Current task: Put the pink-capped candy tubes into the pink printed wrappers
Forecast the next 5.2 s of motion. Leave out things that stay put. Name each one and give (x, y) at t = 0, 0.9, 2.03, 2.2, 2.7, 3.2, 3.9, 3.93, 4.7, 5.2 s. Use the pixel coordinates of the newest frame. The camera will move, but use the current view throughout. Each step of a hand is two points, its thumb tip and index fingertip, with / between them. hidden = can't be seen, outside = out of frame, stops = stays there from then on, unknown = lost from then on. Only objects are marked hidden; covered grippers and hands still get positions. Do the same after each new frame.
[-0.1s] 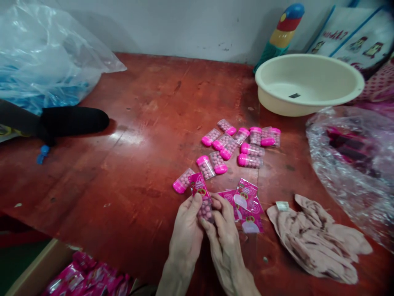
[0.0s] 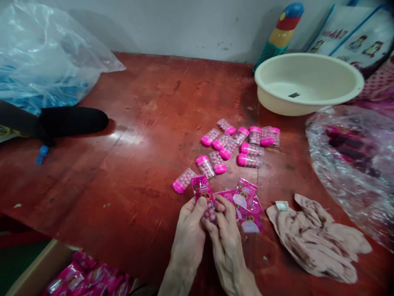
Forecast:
pink-capped candy tube: (209, 209) (208, 208) (208, 205) (206, 206) (212, 217) (207, 208) (193, 223) (192, 223) (160, 209) (119, 224)
pink printed wrapper: (203, 192) (203, 195) (205, 197) (204, 200) (211, 215) (207, 210) (193, 222) (192, 223) (160, 209) (119, 224)
left hand: (208, 196)/(213, 199) (206, 199)/(216, 200) (203, 198)/(213, 198) (203, 195)/(211, 199) (202, 215)/(208, 220) (205, 213)/(209, 212) (195, 211)/(193, 201) (191, 209)/(189, 200) (156, 198)/(154, 188) (126, 209)/(125, 202)
right hand: (211, 219)/(204, 205) (213, 221)/(206, 204) (211, 214)/(206, 205) (210, 215)/(210, 203) (219, 222)/(214, 206) (211, 227)/(205, 207) (199, 228)/(196, 239) (198, 231)/(195, 245) (182, 256)/(178, 265) (195, 240)/(191, 244)

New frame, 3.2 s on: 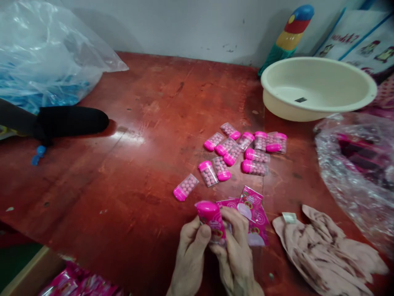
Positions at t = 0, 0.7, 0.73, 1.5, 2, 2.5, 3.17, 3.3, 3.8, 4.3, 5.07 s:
pink-capped candy tube: (212, 220) (196, 237) (195, 238) (161, 220) (116, 235) hidden hidden hidden hidden hidden hidden
pink printed wrapper: (212, 223) (196, 236) (195, 237) (160, 220) (116, 235) hidden hidden hidden hidden hidden hidden
pink printed wrapper: (230, 206) (230, 206) (230, 206) (230, 206) (230, 206) (230, 206) (230, 206) (230, 206) (227, 207) (232, 213) (236, 220)
left hand: (210, 226)/(214, 224) (199, 224)/(196, 213) (194, 222)/(192, 211) (157, 208)/(154, 196) (124, 218)/(123, 210) (143, 254)/(146, 242) (313, 250)/(317, 254) (274, 232)/(280, 233) (225, 214)/(230, 209) (237, 222)/(234, 203) (241, 233)/(238, 217)
right hand: (216, 243)/(210, 220) (202, 243)/(199, 255) (201, 247)/(198, 262) (183, 273)/(179, 283) (197, 254)/(193, 259) (313, 262)/(326, 242) (333, 266)/(322, 250) (320, 274)/(317, 244) (232, 225)/(225, 219) (258, 239)/(251, 221) (246, 228)/(244, 227)

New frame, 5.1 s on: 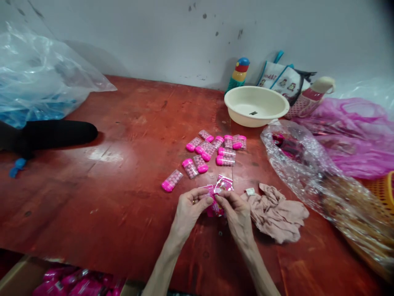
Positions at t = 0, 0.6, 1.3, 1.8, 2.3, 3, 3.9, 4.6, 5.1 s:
pink printed wrapper: (214, 202) (204, 200) (204, 210) (200, 209) (199, 207) (204, 207) (204, 203) (196, 201) (196, 207)
left hand: (212, 198)/(211, 192) (205, 198)/(202, 202) (205, 202)/(203, 204) (198, 199)/(194, 198) (196, 198)/(193, 203) (199, 203)/(193, 207) (204, 206)/(200, 206) (186, 193)/(191, 197) (191, 205)/(194, 202)
right hand: (217, 197)/(216, 198) (204, 201)/(205, 206) (205, 203)/(208, 211) (202, 201)/(205, 204) (202, 200)/(201, 201) (206, 198)/(201, 200) (209, 198)/(203, 201) (206, 197)/(205, 206) (206, 201)/(201, 206)

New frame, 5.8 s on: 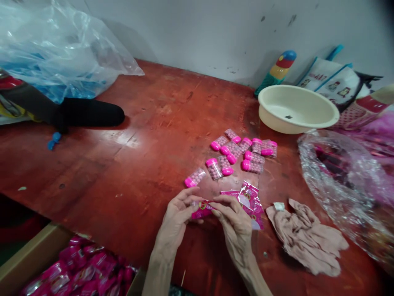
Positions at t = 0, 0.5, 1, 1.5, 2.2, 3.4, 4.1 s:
pink printed wrapper: (201, 210) (183, 209) (177, 209) (181, 208) (185, 216) (215, 243) (179, 206)
left hand: (202, 206)/(200, 192) (180, 206)/(181, 196) (173, 205)/(173, 199) (176, 209)/(178, 202) (177, 212)/(178, 205) (209, 240)/(203, 236) (172, 204)/(169, 207)
right hand: (215, 209)/(207, 206) (200, 184)/(192, 172) (200, 190)/(197, 184) (193, 204)/(193, 202) (194, 206)/(193, 215) (204, 242)/(209, 240) (195, 190)/(194, 188)

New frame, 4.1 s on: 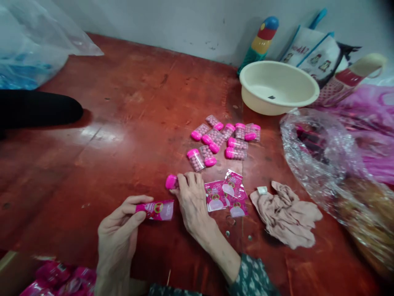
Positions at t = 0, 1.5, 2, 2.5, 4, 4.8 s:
pink-capped candy tube: (177, 182) (203, 197) (198, 202) (198, 199) (196, 198) (186, 204)
pink printed wrapper: (155, 210) (180, 185) (181, 184) (185, 181) (192, 194) (186, 204)
left hand: (146, 209)/(141, 214) (185, 188)/(181, 181) (190, 192)/(188, 189) (195, 192)/(195, 191) (202, 205)/(204, 206) (191, 217)/(197, 209)
right hand: (176, 187)/(175, 185) (193, 202)/(191, 191) (191, 205)/(193, 211) (193, 203)/(195, 206) (197, 209)/(211, 215) (190, 225)/(183, 227)

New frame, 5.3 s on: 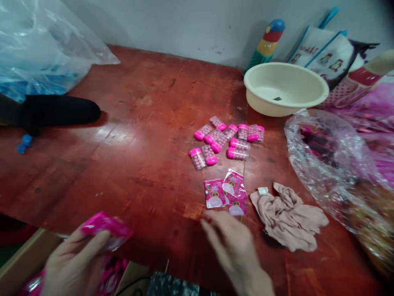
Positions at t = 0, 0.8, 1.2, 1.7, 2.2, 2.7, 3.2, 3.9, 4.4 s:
pink printed wrapper: (233, 182) (232, 180) (233, 179) (234, 179) (254, 193) (249, 192) (240, 194) (227, 193) (223, 194)
pink printed wrapper: (215, 193) (217, 192) (216, 191) (215, 191) (219, 192) (207, 192) (221, 192) (210, 186) (210, 186)
pink printed wrapper: hidden hidden hidden (231, 190) (231, 190) (244, 188) (232, 194) (236, 189) (236, 189)
right hand: (212, 228)/(205, 220) (234, 189)/(234, 183) (235, 182)/(233, 186) (236, 185)/(232, 180) (257, 206)/(255, 197) (255, 203)/(252, 197) (249, 203)/(247, 196) (228, 201)/(224, 201) (223, 203)/(221, 204)

